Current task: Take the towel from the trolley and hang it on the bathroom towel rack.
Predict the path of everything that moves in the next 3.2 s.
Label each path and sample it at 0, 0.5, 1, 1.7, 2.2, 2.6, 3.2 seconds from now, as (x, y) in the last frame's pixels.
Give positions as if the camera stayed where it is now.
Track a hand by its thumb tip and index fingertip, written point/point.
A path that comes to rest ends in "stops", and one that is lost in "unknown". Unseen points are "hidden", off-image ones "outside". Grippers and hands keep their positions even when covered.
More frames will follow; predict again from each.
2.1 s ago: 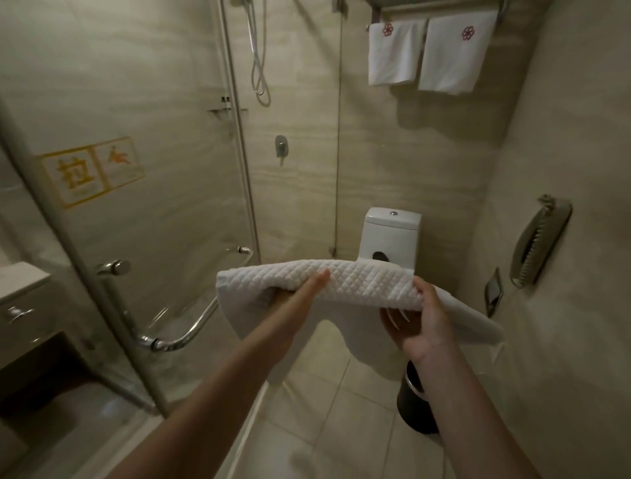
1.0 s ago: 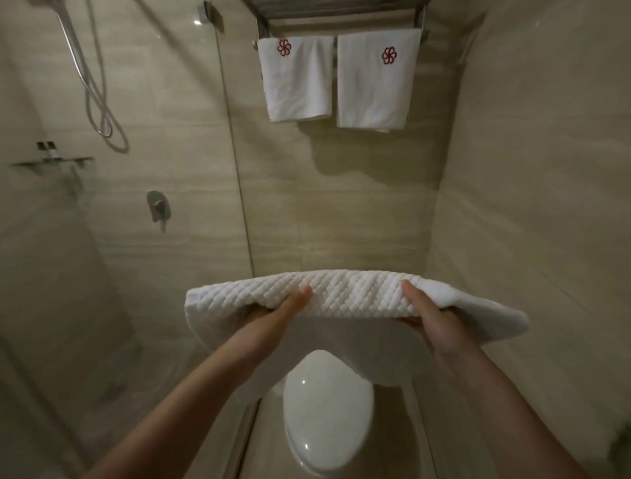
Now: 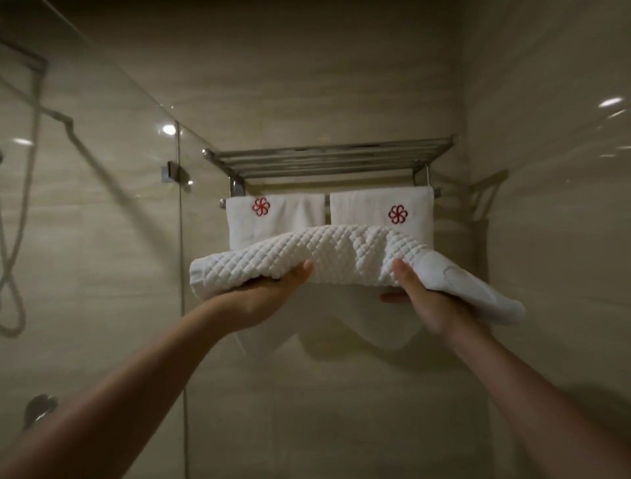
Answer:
white quilted towel: (347, 262) (365, 129) (370, 75) (341, 104) (336, 123) (336, 130) (343, 142)
left hand: (315, 260)/(304, 240) (340, 133)/(314, 111) (351, 85)/(319, 60) (326, 118)/(297, 107) unknown
right hand: (393, 260)/(386, 253) (394, 124)/(394, 115) (388, 69)/(397, 59) (356, 105)/(363, 111) (351, 124)/(360, 125) (359, 124)/(367, 124) (373, 143)/(380, 133)

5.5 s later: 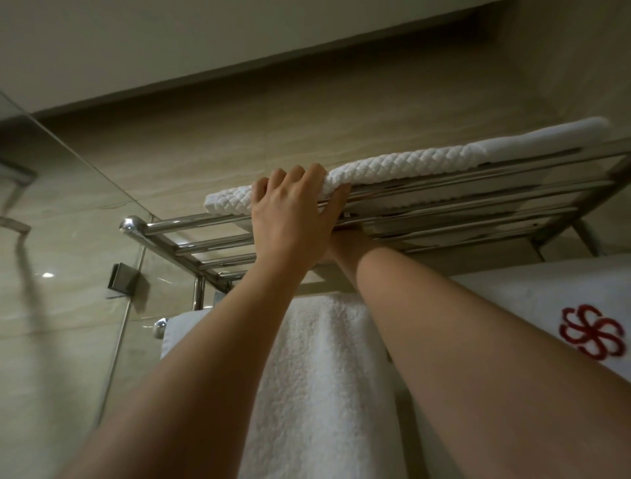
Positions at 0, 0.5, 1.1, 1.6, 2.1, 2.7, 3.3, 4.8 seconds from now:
white quilted towel: (404, 168) (396, 168) (389, 175) (390, 178) (396, 162) (394, 42) (394, 42) hidden
left hand: (346, 183)/(321, 186) (345, 187)/(318, 187) (384, 178)/(354, 179) (384, 182)/(351, 181) (384, 177)/(354, 171) unknown
right hand: (311, 225)/(319, 210) (348, 265)/(347, 268) (397, 258)/(399, 230) (407, 248)/(420, 233) (479, 220)/(498, 230) unknown

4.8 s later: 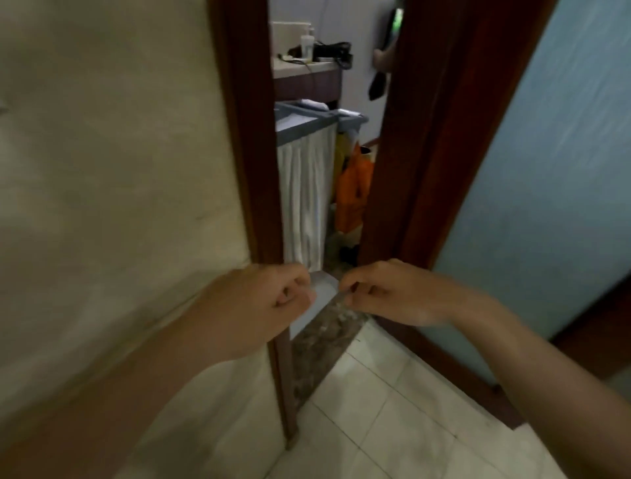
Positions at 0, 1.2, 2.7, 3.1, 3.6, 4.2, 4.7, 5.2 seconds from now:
left hand: (320, 288)/(316, 286) (329, 199)/(332, 203) (128, 146)/(113, 153) (104, 139)/(73, 145) (93, 141)/(65, 145) (92, 143)/(62, 150) (83, 154)/(64, 174) (101, 159)/(100, 171)
right hand: (338, 294)/(328, 286) (351, 189)/(344, 193) (148, 129)/(137, 129) (111, 140)/(115, 143) (125, 131)/(125, 139) (125, 141)/(131, 142) (133, 137)/(142, 140) (132, 137)/(138, 140)

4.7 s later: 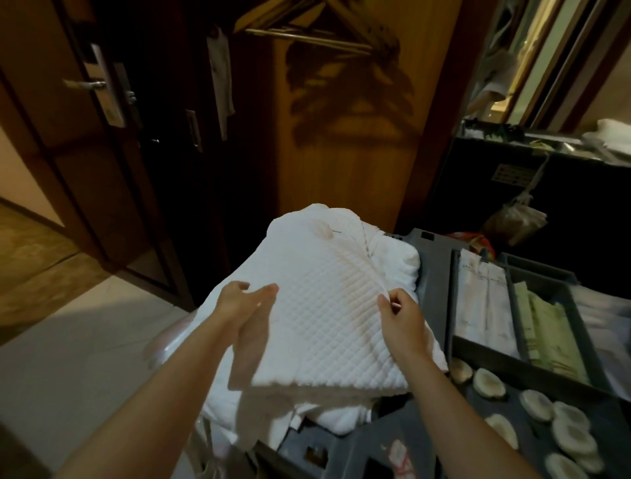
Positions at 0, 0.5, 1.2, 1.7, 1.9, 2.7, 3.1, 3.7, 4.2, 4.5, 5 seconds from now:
white quilted towel: (320, 311) (320, 318) (323, 325) (363, 303) (371, 309) (389, 317) (391, 319) (384, 298) (366, 234) (320, 229) (287, 362)
left hand: (278, 284)/(250, 285) (267, 321)/(261, 327) (255, 345)/(261, 354) (373, 336)/(376, 344) (393, 349)/(390, 351) (383, 335)/(375, 337) (386, 338)/(374, 331) (345, 293)/(354, 287) (315, 214)/(323, 202) (265, 217)/(259, 194) (291, 463)/(181, 375)
right hand: (381, 295)/(386, 312) (378, 295)/(381, 305) (383, 312)/(381, 290) (475, 276)/(438, 279) (487, 285)/(436, 291) (475, 342)/(464, 320) (479, 359)/(442, 328) (447, 296)/(431, 287) (440, 231)/(430, 218) (402, 217)/(379, 209) (435, 284)/(398, 267)

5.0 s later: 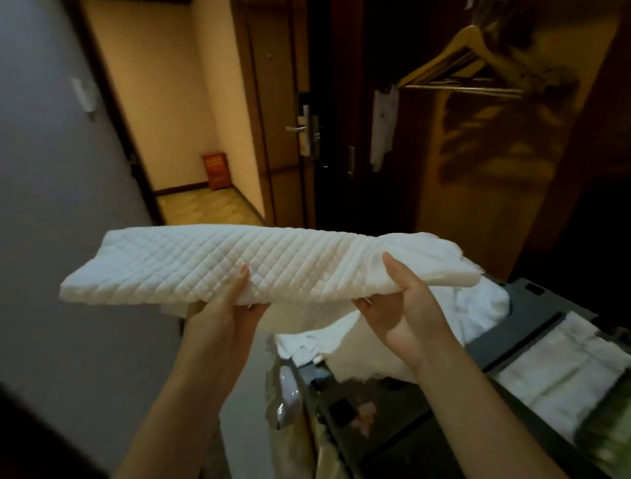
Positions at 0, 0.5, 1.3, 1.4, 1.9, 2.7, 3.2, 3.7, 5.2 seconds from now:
white quilted towel: (286, 269) (36, 462) hidden hidden hidden outside outside outside outside
left hand: (248, 267)/(238, 240) outside unknown
right hand: (379, 257)/(369, 245) (174, 366)/(186, 348) outside outside outside outside outside outside outside

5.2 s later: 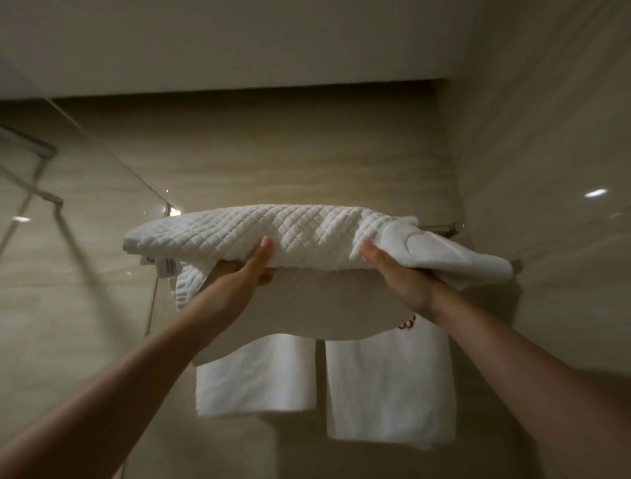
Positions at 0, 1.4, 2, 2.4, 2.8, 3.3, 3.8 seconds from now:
white quilted towel: (315, 247) (322, 159) (328, 178) (327, 206) (326, 200) (316, 208) (318, 214)
left hand: (271, 235)/(271, 241) (305, 191)/(295, 186) (307, 212)/(292, 194) (315, 219)/(287, 224) (265, 197)/(268, 214) (254, 203)/(258, 222) (267, 212)/(249, 195)
right hand: (361, 235)/(369, 212) (343, 163)/(356, 141) (349, 188)/(365, 171) (346, 208)/(358, 204) (358, 180)/(363, 213) (357, 196)/(368, 204) (391, 184)/(403, 180)

